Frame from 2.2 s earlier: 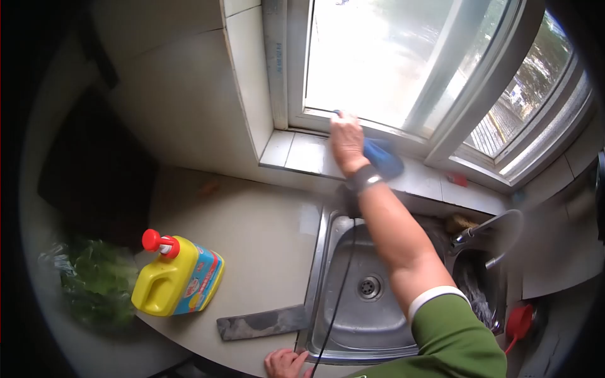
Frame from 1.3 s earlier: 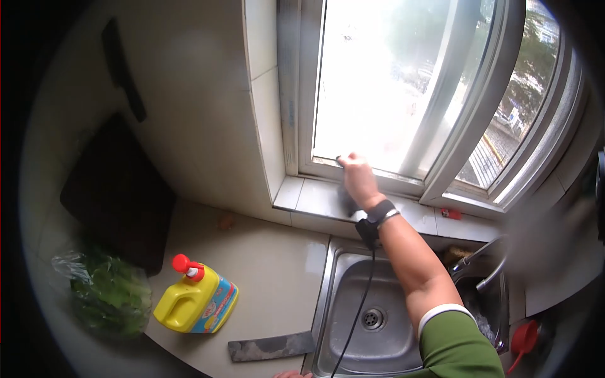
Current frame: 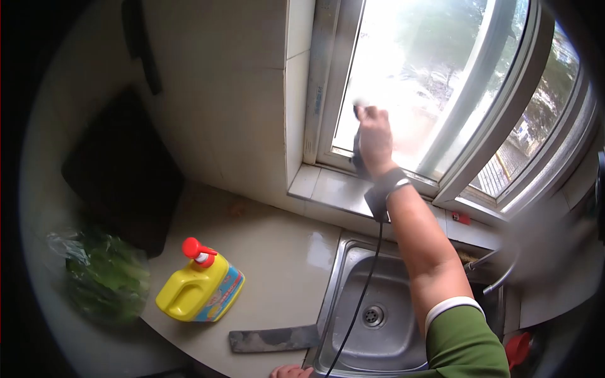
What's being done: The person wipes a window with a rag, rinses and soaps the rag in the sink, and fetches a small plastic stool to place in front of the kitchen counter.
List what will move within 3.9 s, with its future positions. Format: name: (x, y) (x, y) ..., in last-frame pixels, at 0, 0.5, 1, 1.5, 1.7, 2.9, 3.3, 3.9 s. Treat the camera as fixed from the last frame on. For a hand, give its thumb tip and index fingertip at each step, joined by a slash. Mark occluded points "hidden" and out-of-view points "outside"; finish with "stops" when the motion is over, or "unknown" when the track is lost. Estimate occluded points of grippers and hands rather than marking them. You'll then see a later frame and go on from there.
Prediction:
blue rag: (358, 151) (359, 151) (353, 162) (366, 177) (397, 188) (406, 199) (402, 193) (394, 171)
right hand: (365, 124)/(358, 109) (365, 123)/(360, 111) (358, 136)/(353, 125) (376, 172)/(370, 161) (420, 182)/(416, 174) (428, 190)/(431, 190) (419, 186)/(420, 184) (392, 178)/(391, 173)

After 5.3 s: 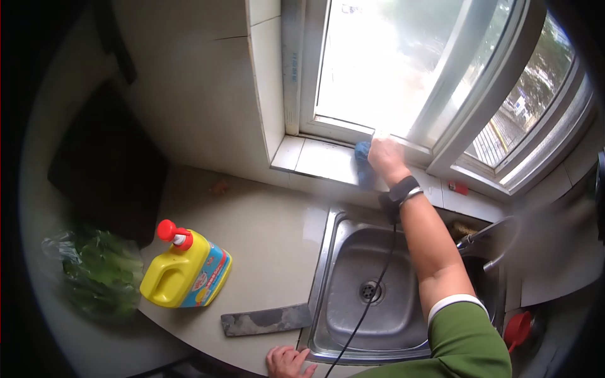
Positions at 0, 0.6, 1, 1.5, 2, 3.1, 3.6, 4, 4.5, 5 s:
blue rag: (364, 161) (365, 155) (356, 134) (347, 147) (327, 147) (314, 118) (346, 147) (401, 167) stops
right hand: (376, 146)/(375, 146) (379, 141)/(375, 128) (356, 112)/(355, 104) (356, 131)/(352, 124) (329, 124)/(325, 120) (323, 122)/(316, 117) (357, 134)/(355, 128) (425, 156)/(426, 157) (420, 152)/(428, 153) (425, 162)/(429, 157)

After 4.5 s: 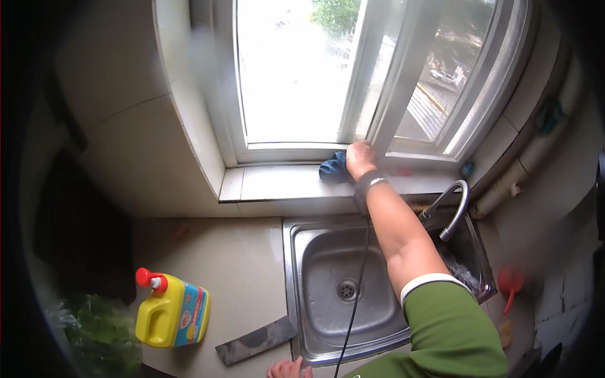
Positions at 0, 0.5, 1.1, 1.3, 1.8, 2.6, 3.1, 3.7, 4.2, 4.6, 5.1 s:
blue rag: (334, 167) (336, 169) (290, 173) (288, 177) (272, 161) (240, 148) (240, 172) (242, 177) (253, 173) (335, 174) (338, 176)
right hand: (353, 150)/(362, 149) (359, 158)/(363, 152) (314, 152)/(314, 148) (302, 154)/(302, 150) (247, 176)/(236, 165) (245, 122)/(236, 108) (250, 157)/(243, 148) (245, 162)/(240, 157) (261, 153)/(257, 148) (352, 150)/(354, 148) (356, 170)/(361, 173)

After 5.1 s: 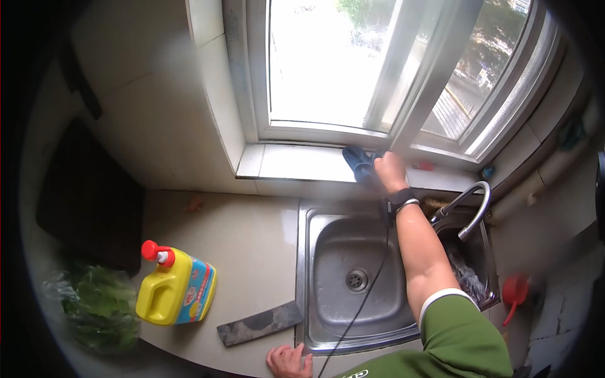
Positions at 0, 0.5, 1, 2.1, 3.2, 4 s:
blue rag: (360, 163) (320, 162) (323, 168) (334, 159) (342, 164) (286, 166)
right hand: (379, 159)/(383, 162) (332, 147)/(334, 150) (338, 153)/(341, 149) (366, 138)/(374, 139) (385, 140)/(386, 140) (300, 157)/(299, 153)

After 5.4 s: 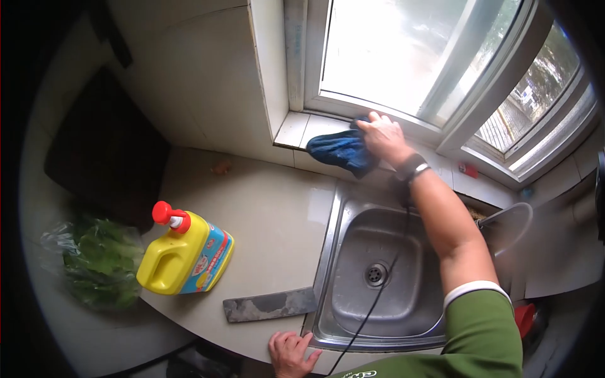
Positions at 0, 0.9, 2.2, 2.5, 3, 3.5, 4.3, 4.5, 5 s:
blue rag: (343, 150) (319, 147) (297, 149) (296, 145) (412, 172) (411, 173) (348, 158) (358, 166) (352, 168)
right hand: (369, 133)/(360, 127) (328, 121)/(318, 116) (299, 124)/(300, 122) (307, 123)/(305, 122) (439, 170)/(438, 166) (438, 162)/(434, 156) (347, 132)/(341, 131) (363, 135)/(355, 133) (347, 133)/(342, 129)

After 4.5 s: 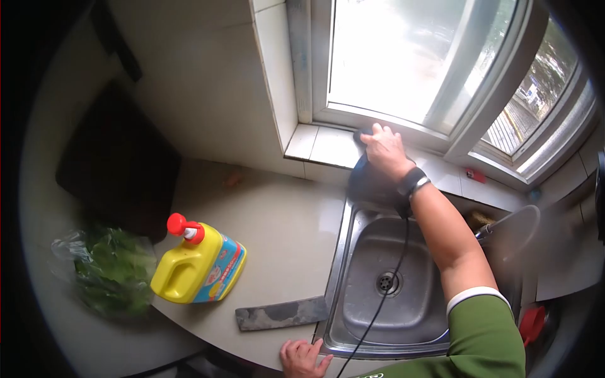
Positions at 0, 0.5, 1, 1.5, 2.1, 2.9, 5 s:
blue rag: (367, 176) (361, 178) (348, 175) (417, 173) (397, 169) (327, 145) (454, 324)
left hand: (327, 355)/(319, 340) (328, 357)/(319, 342) (328, 356)/(322, 342) (329, 356)/(323, 342) (330, 357)/(324, 342) (327, 357)/(317, 342) (378, 365)/(384, 350)
right hand: (371, 146)/(363, 143) (355, 143)/(350, 140) (338, 163)/(330, 161) (445, 143)/(453, 142) (419, 140)/(423, 136) (336, 119)/(337, 116) (464, 315)/(458, 301)

